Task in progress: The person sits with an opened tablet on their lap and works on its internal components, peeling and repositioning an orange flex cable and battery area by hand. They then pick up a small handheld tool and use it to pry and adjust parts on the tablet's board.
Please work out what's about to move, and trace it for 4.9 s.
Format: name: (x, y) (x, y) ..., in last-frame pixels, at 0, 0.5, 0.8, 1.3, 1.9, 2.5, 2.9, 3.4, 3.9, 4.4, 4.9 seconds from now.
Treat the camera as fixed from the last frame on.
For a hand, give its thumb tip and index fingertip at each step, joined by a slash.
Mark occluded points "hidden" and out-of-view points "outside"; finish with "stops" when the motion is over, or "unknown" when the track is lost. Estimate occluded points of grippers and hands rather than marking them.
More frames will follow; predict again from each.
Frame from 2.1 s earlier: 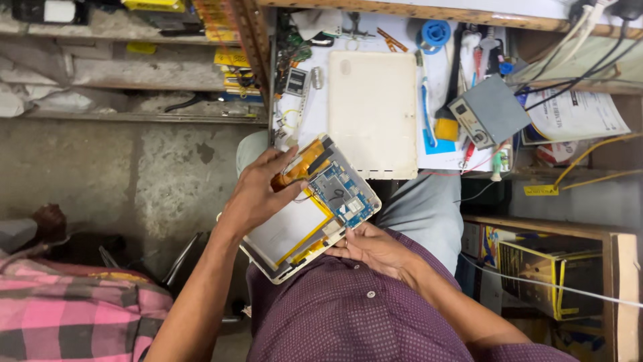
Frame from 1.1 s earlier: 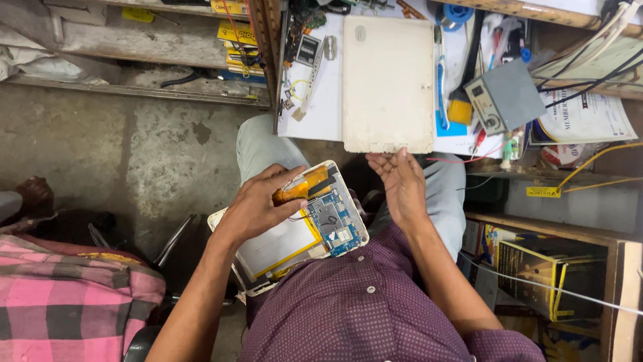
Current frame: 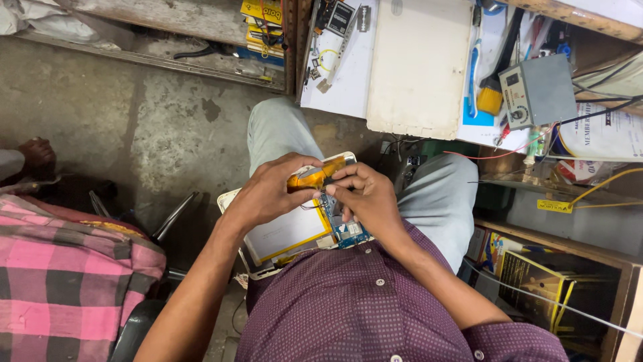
left hand: (319, 195)/(320, 165) (319, 189)/(316, 169) (318, 188)/(313, 178) (319, 188)/(310, 183) (317, 184)/(311, 178) (318, 183)/(314, 180) (321, 184)/(316, 182) (321, 184)/(320, 178) stops
right hand: (332, 190)/(335, 180) (331, 192)/(335, 182) (331, 193)/(333, 183) (328, 192)/(331, 183) (344, 184)/(349, 156) (340, 186)/(342, 160) (343, 186)/(344, 163) (343, 186)/(344, 163) (343, 187)/(344, 164) (342, 193)/(341, 173) (348, 180)/(347, 179)

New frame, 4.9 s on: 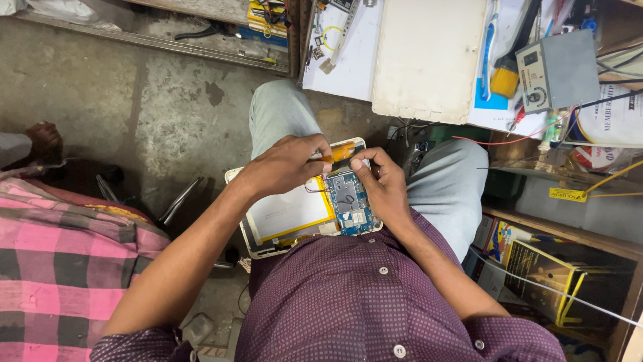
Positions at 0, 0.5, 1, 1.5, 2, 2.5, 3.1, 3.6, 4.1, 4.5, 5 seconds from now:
left hand: (330, 166)/(325, 159) (330, 164)/(324, 160) (329, 170)/(325, 164) (328, 171)/(325, 165) (327, 172)/(324, 168) (332, 175)/(327, 167) (330, 176)/(327, 168) (331, 169)/(326, 172) (332, 169)/(323, 164) stops

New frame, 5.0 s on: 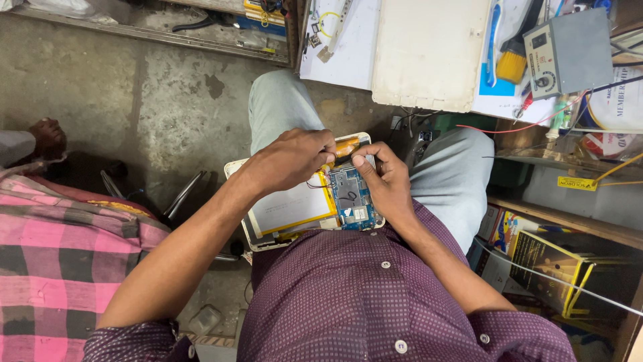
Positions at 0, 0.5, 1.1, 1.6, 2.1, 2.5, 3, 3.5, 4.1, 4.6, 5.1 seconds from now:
left hand: (333, 155)/(327, 155) (334, 158)/(328, 158) (331, 166)/(326, 160) (330, 166)/(326, 162) (332, 166)/(329, 160) (331, 170)/(330, 164) (331, 165)/(327, 163) (329, 154)/(323, 153) (340, 173)/(343, 136) (331, 158)/(338, 134) (331, 158)/(338, 139)
right hand: (356, 159)/(355, 157) (355, 159)/(355, 158) (356, 159)/(356, 158) (356, 159)/(356, 157) (356, 159)/(356, 158) (355, 160)/(355, 159) (351, 168)/(349, 163) (357, 162)/(362, 149) (362, 161)/(364, 150) (370, 161)/(373, 154) (361, 162)/(362, 158)

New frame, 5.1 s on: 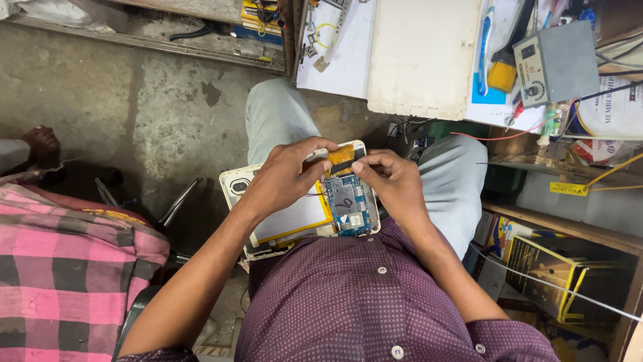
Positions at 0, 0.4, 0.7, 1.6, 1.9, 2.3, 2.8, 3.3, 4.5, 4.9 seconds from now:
left hand: (328, 165)/(334, 147) (332, 173)/(335, 147) (332, 173)/(335, 145) (333, 167)/(336, 154) (336, 163)/(341, 145) (335, 165)/(337, 145) (332, 164)/(336, 149) (333, 164)/(331, 149) (344, 187)/(340, 151) (344, 185)/(338, 151)
right hand: (357, 169)/(358, 164) (357, 168)/(355, 162) (353, 167)/(355, 161) (354, 169)/(357, 162) (355, 170)/(357, 162) (361, 176)/(358, 167) (361, 164)/(359, 146) (342, 161)/(341, 147) (342, 172)/(341, 157) (340, 172)/(340, 157)

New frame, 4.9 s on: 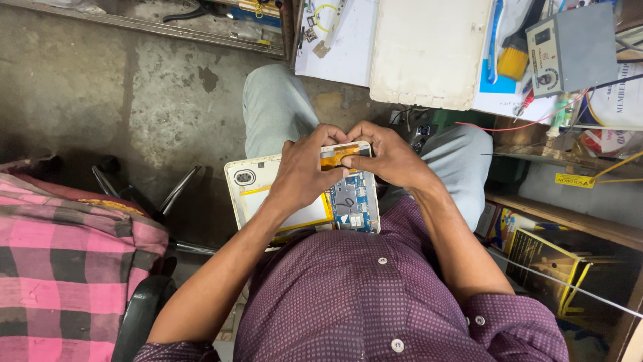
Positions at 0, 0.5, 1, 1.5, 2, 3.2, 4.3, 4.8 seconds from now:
opened white tablet: (303, 194) (302, 193) (297, 192) (295, 192) (294, 180) (439, 211) (420, 217) (419, 217)
left hand: (345, 174)/(340, 140) (341, 174)/(337, 135) (311, 172)/(317, 148) (313, 160)/(313, 136) (296, 142)/(298, 142) (393, 193)/(409, 176) (388, 199)/(393, 179) (389, 199)/(393, 181)
right hand: (342, 161)/(341, 146) (346, 171)/(338, 145) (337, 166)/(330, 141) (340, 164)/(337, 134) (357, 188)/(346, 152) (473, 203)/(467, 183) (397, 219)/(399, 201) (393, 219)/(394, 203)

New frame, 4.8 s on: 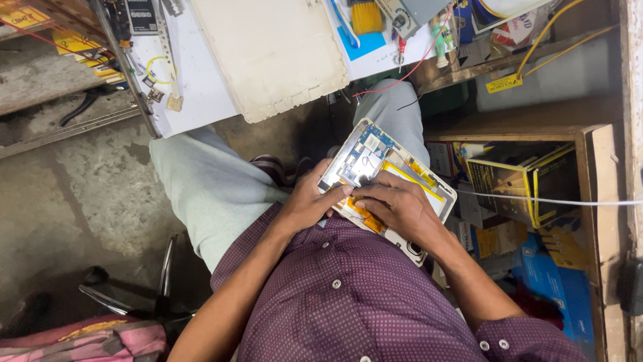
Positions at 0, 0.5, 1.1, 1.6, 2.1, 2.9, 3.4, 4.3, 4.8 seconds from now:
left hand: (350, 189)/(348, 168) (353, 192)/(348, 170) (353, 193)/(349, 168) (355, 196)/(350, 169) (355, 196)/(350, 171) (354, 197)/(348, 174) (354, 197)/(348, 175) (353, 196)/(348, 171) (356, 204)/(348, 170)
right hand: (362, 207)/(356, 192) (369, 209)/(365, 201) (363, 215)/(365, 206) (368, 210)/(373, 198) (363, 210)/(370, 199) (371, 210)/(364, 195) (379, 225)/(366, 215) (371, 212)/(363, 202) (375, 210)/(372, 202)

